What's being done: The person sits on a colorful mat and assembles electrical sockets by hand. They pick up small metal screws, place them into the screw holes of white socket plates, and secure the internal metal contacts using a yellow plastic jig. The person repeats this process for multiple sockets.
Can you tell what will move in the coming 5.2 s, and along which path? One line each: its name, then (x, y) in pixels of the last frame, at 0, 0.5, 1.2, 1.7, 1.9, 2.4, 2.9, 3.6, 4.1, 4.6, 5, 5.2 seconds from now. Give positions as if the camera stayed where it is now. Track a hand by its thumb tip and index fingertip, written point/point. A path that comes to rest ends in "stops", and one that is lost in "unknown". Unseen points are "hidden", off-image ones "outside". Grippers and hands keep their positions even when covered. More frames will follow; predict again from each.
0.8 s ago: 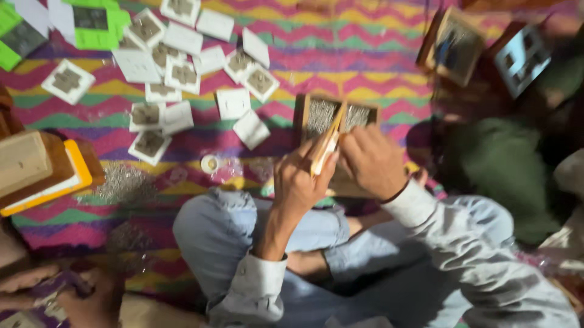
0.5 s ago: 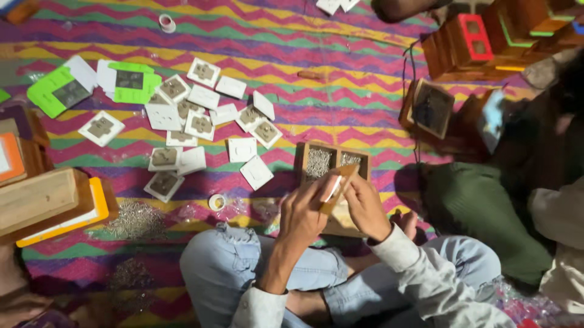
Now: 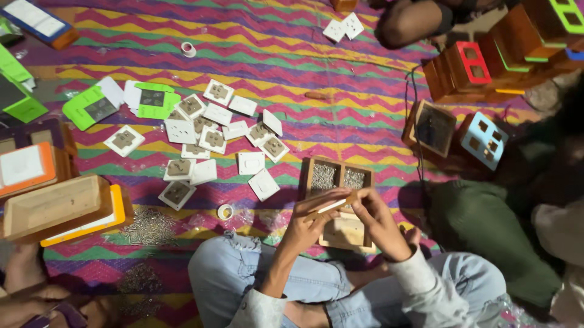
yellow plastic frame with white socket: (330, 206) (332, 197) (338, 199) (332, 197) (321, 190) (352, 195) (359, 211) (369, 227) (316, 182) (309, 186) (318, 189) (332, 195)
left hand: (339, 214)/(346, 192) (338, 208)/(340, 193) (343, 212)/(344, 195) (343, 215)/(342, 196) (331, 207)/(325, 188) (359, 233)/(347, 195) (360, 239)/(369, 203) (368, 251)/(375, 210) (321, 207)/(313, 183) (277, 197)/(319, 180) (296, 192)/(327, 183) (312, 196)/(342, 194)
right hand: (354, 204)/(352, 195) (350, 199)/(350, 187) (353, 199)/(353, 187) (354, 198)/(354, 191) (361, 199)/(351, 191) (369, 212)/(375, 197) (377, 221)/(380, 207) (383, 224)/(377, 215) (367, 187)/(366, 182) (353, 203)/(351, 201) (356, 189)/(355, 184) (359, 188)/(354, 179)

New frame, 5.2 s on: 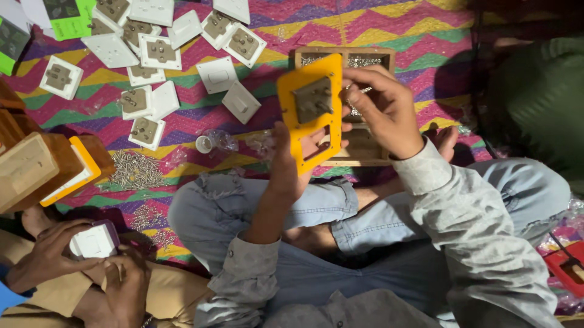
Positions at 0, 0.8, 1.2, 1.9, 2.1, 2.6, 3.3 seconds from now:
yellow plastic frame with white socket: (311, 111) (332, 118) (309, 107) (296, 107) (300, 108) (301, 108) (306, 108)
small metal fastener: (347, 88) (349, 101) hidden hidden hidden hidden hidden
left hand: (276, 122)/(330, 103) (303, 125)/(344, 117) (273, 119)/(322, 96) (260, 119)/(312, 94) (263, 118)/(315, 95) (268, 114)/(315, 97) (271, 115)/(314, 97)
right hand: (351, 93)/(345, 78) (351, 97)/(349, 95) (370, 80)/(370, 76) (358, 102)/(358, 100) (358, 87)/(363, 87) (330, 108)/(332, 97) (329, 107)/(334, 100)

